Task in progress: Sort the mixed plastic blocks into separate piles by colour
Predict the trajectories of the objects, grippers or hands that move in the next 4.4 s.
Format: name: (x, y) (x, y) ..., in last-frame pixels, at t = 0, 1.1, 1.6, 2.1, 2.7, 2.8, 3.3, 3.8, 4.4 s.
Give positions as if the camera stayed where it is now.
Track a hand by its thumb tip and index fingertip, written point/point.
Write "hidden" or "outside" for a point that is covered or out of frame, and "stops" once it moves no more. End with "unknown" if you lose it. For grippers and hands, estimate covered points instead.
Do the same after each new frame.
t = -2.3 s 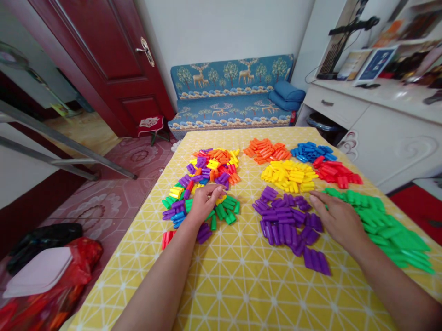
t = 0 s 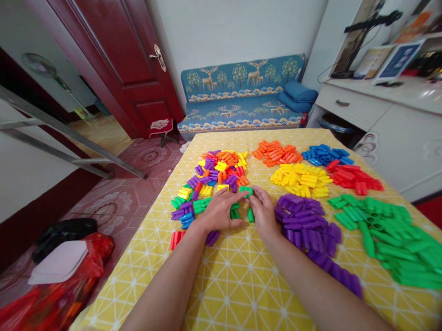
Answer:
bunch of green blocks: hidden (328, 186) (344, 201) hidden hidden hidden hidden hidden hidden
yellow block: hidden hidden hidden hidden (220, 189) (220, 189) (234, 192) (241, 195) (240, 198)
left hand: (245, 225)/(249, 194) (236, 205)/(241, 198) (240, 208)/(241, 197) (229, 190)/(234, 185) (173, 179)/(179, 181) (181, 181)/(186, 183) (219, 189)/(219, 179) (209, 188)/(213, 178) (220, 196)/(227, 184)

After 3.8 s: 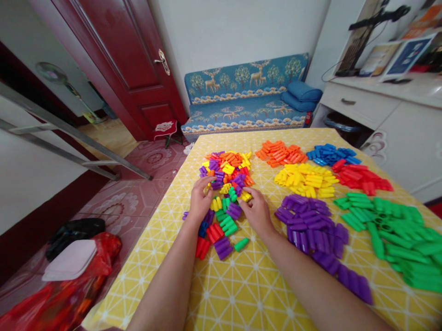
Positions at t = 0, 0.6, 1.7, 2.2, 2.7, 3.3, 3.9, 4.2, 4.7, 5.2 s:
bunch of green blocks: hidden hidden (231, 204) (229, 200) (235, 196) (245, 197) (354, 191) (403, 203) (375, 197) hidden
left hand: (214, 189)/(217, 179) (225, 196)/(231, 184) (232, 191)/(234, 188) (226, 193)/(225, 190) (227, 201)/(235, 194) (234, 200)/(238, 182) (234, 201)/(238, 197) stops
right hand: (241, 200)/(243, 189) (241, 203)/(241, 187) (243, 194)/(241, 192) (243, 200)/(240, 191) (237, 206)/(237, 186) (242, 197)/(242, 192) (351, 187)/(351, 184) (386, 199)/(390, 199) (362, 192)/(367, 188) unknown

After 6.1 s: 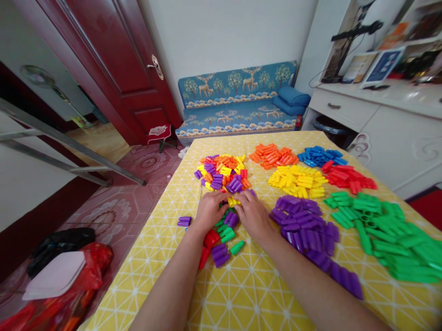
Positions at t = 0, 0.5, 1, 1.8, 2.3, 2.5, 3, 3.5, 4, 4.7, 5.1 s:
yellow block: (233, 201) (236, 204) (280, 171) hidden hidden hidden hidden hidden hidden hidden hidden
bunch of purple blocks: (235, 185) (235, 185) (235, 185) (227, 193) (227, 197) (227, 199) (228, 200) (228, 200) (231, 199) (232, 199) (228, 202)
left hand: (228, 204)/(233, 197) (229, 201)/(230, 204) (229, 202)/(231, 202) (224, 201)/(227, 188) (228, 205)/(230, 188) (227, 205)/(230, 191) (224, 205)/(229, 188) (222, 205)/(227, 191) (223, 201)/(228, 190) (220, 205)/(223, 193) (218, 204)/(223, 197)
right hand: (237, 206)/(232, 199) (240, 197)/(238, 192) (282, 168)/(283, 170) (234, 197)/(230, 189) (234, 202)/(230, 197) (234, 204)/(229, 199) (231, 204)/(226, 201) (230, 204)/(226, 193) (232, 201)/(227, 193) (233, 203)/(231, 196) (229, 207)/(223, 193)

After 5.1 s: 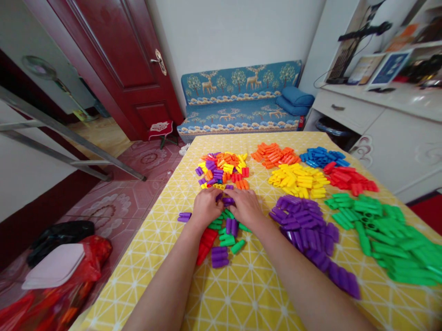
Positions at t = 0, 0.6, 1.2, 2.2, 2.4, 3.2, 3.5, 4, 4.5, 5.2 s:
bunch of purple blocks: (229, 200) (241, 192) (238, 199) (239, 205) (241, 204) (298, 195) (287, 198) hidden hidden hidden
purple block: hidden hidden hidden hidden hidden hidden hidden (220, 197) (240, 197) (248, 193)
left hand: (218, 202)/(224, 194) (218, 200)/(225, 196) (219, 200)/(226, 196) (223, 200)/(227, 194) (223, 200)/(227, 195) (223, 199)/(227, 195) (218, 199)/(226, 192) (219, 202)/(225, 191) (233, 196)/(239, 193) (229, 201)/(230, 199)
right hand: (230, 205)/(224, 191) (239, 195)/(238, 188) (268, 240)/(262, 223) (244, 212)/(237, 203) (241, 213)/(234, 202) (290, 198)/(293, 192) (274, 193)/(273, 192) (237, 202)/(235, 196) (239, 199)/(239, 192) (247, 194)/(247, 194)

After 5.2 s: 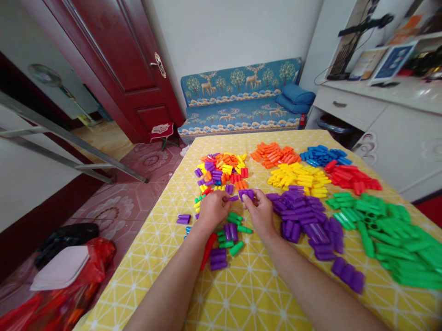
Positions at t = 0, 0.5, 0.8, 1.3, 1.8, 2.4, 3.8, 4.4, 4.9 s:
purple block: (247, 194) (246, 194) (248, 194) (244, 196) (279, 192) hidden hidden hidden hidden
purple block: (229, 188) (234, 198) (238, 204) (235, 206) (233, 204) (234, 198) (264, 204) hidden hidden
green block: (235, 219) (235, 219) hidden hidden hidden hidden (233, 217) (266, 192) (388, 207)
left hand: (227, 203)/(228, 200) (235, 196)/(236, 190) (233, 206)/(240, 201) (239, 211)/(239, 204) (236, 207)/(239, 203) (237, 200)/(239, 188) (228, 193)/(232, 192) stops
right hand: (245, 195)/(246, 195) (245, 195)/(246, 194) (246, 195)/(248, 193) (243, 197)/(243, 196) (275, 191)/(275, 193) (239, 209)/(230, 191) (236, 222)/(228, 209) (263, 195)/(259, 188) (371, 206)/(376, 204)

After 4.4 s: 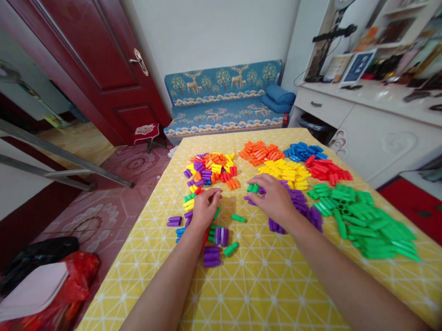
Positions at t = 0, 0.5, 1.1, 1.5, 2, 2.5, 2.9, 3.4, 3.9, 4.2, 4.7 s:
pile of mixed-colour blocks: (211, 169) (211, 169) (211, 169) (211, 169) (213, 167) (211, 174) (204, 193) (207, 207) (205, 208) (207, 208) (212, 216)
green block: (253, 188) (357, 194) hidden hidden hidden hidden hidden hidden hidden hidden hidden
single green peg block: (231, 248) (231, 248) (227, 249) (226, 232) (225, 212) (225, 212) (225, 212) hidden hidden hidden hidden
wide purple block: (212, 257) (212, 257) (212, 257) (208, 234) (205, 231) stops
left hand: (220, 193)/(223, 193) (219, 194)/(223, 193) (212, 188)/(217, 185) (209, 187)/(213, 184) (233, 162)/(235, 155) (230, 169)/(232, 168) (223, 201)/(229, 198) (209, 158)/(207, 152) (211, 185)/(218, 176) (218, 166)/(222, 160) (221, 166)/(222, 159)
right hand: (251, 191)/(248, 184) (344, 195)/(348, 193) (219, 257)/(220, 211) (216, 207)/(218, 189) (227, 194)/(227, 188) (234, 190)/(238, 180) (233, 191)/(235, 180) stops

